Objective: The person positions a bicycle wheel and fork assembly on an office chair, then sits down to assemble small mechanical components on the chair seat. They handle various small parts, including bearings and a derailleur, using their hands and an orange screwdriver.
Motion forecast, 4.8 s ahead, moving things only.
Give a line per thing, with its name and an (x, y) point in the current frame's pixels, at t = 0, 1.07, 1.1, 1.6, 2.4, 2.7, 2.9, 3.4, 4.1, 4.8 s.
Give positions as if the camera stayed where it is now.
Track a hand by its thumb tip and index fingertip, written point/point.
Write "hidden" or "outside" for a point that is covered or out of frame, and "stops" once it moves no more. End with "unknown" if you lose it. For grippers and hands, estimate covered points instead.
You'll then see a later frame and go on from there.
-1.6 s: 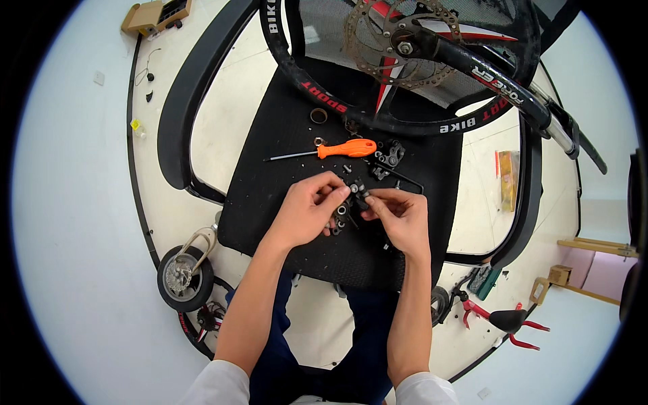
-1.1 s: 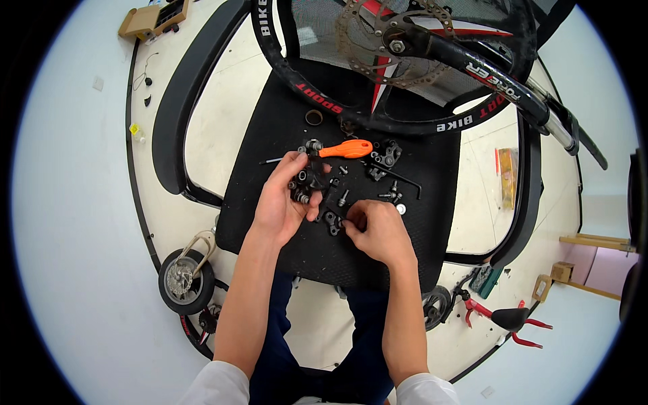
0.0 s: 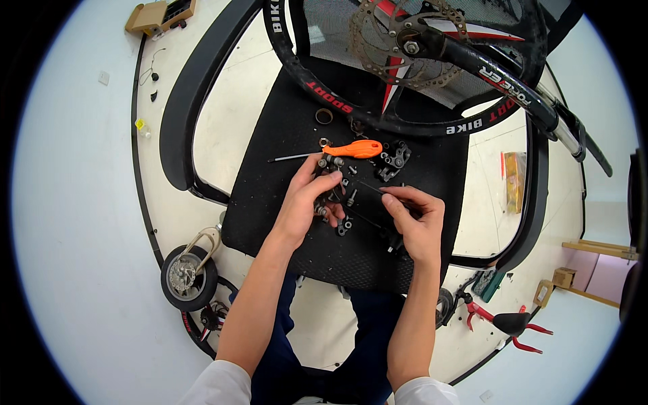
black bicycle brake caliper: (328, 186) (345, 192) (345, 192) (347, 190) (361, 224) (367, 250) (362, 226) (369, 213) (375, 218) (363, 247)
black L-shaped hex key: (389, 196) (385, 199) (385, 199) (382, 196) (418, 220) (349, 297) (420, 234) (391, 197) (389, 199) (388, 234)
left hand: (336, 172)/(340, 166) (347, 170)/(350, 183) (347, 170)/(349, 184) (344, 168)/(343, 185) (372, 186)/(379, 220) (388, 219)/(383, 249) (371, 192)/(376, 220) (364, 181)/(374, 204) (368, 187)/(377, 203) (377, 217)/(368, 248)
right hand: (386, 198)/(384, 192) (383, 193)/(381, 213) (382, 193)/(380, 213) (375, 190)/(382, 216) (430, 233)/(433, 230) (315, 328)/(348, 308) (421, 237)/(414, 234) (387, 193)/(390, 195) (383, 205)/(388, 210) (391, 244)/(411, 236)

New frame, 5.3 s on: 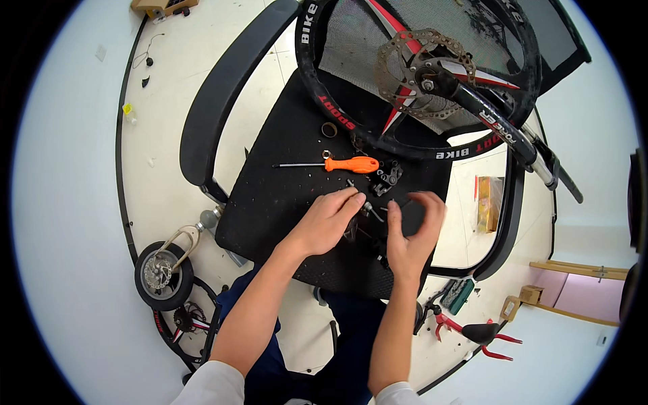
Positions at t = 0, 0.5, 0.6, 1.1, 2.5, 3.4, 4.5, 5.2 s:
black bicycle brake caliper: (356, 215) (357, 211) (347, 205) (369, 217) (384, 214) (345, 202) (358, 215) (355, 227)
black L-shaped hex key: (383, 220) (380, 221) (377, 227) hidden hidden (409, 212) (401, 225) (395, 225)
left hand: (361, 195)/(357, 212) (358, 194)/(350, 207) (346, 181)/(350, 200) (369, 205)/(367, 212) (377, 217)/(380, 201) (343, 169)/(350, 179) (371, 187)/(367, 202) (361, 192)/(363, 208)
right hand: (396, 205)/(416, 201) (383, 220)/(382, 213) (373, 233)/(371, 227) (383, 214)/(375, 216) (397, 210)/(397, 205) (415, 208)/(400, 213) (431, 197)/(410, 226) (421, 203)/(399, 236)

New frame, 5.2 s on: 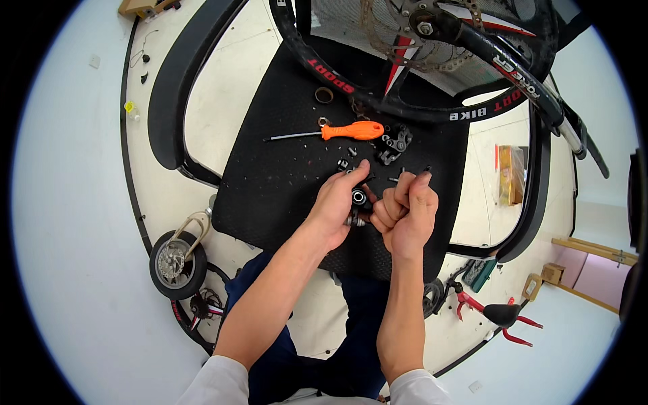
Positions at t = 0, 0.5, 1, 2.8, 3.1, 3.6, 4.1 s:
black bicycle brake caliper: (358, 201) (360, 203) (358, 202) (326, 177) (328, 176) (341, 178) (338, 176)
black L-shaped hex key: (401, 197) (398, 197) (384, 231) (371, 220) (379, 208) (426, 204) (407, 169)
left hand: (363, 161)/(367, 179) (362, 164)/(365, 180) (355, 161)/(363, 180) (308, 141)/(320, 153) (306, 140)/(320, 152) (318, 139)/(336, 154) (320, 138)/(345, 148)
right hand: (431, 171)/(407, 210) (421, 165)/(401, 207) (395, 252)/(385, 239) (358, 210)/(359, 204) (353, 189)/(355, 174) (402, 174)/(401, 165) (391, 186)/(384, 184)

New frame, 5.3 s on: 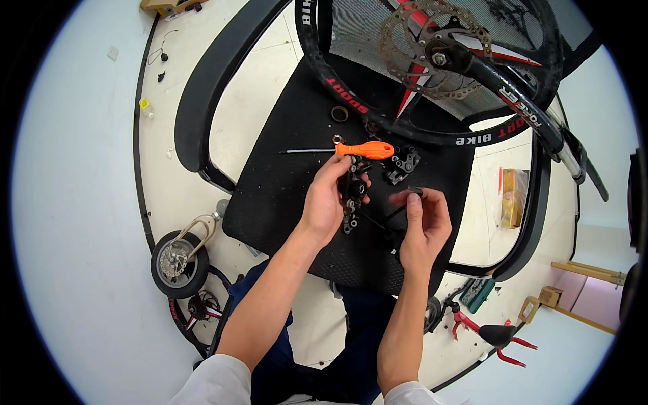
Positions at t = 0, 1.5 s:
black bicycle brake caliper: (353, 190) (370, 194)
black L-shaped hex key: (403, 206) (388, 185)
left hand: (342, 156)/(361, 163) (361, 164)/(360, 180)
right hand: (410, 193)/(410, 193) (384, 184)/(370, 194)

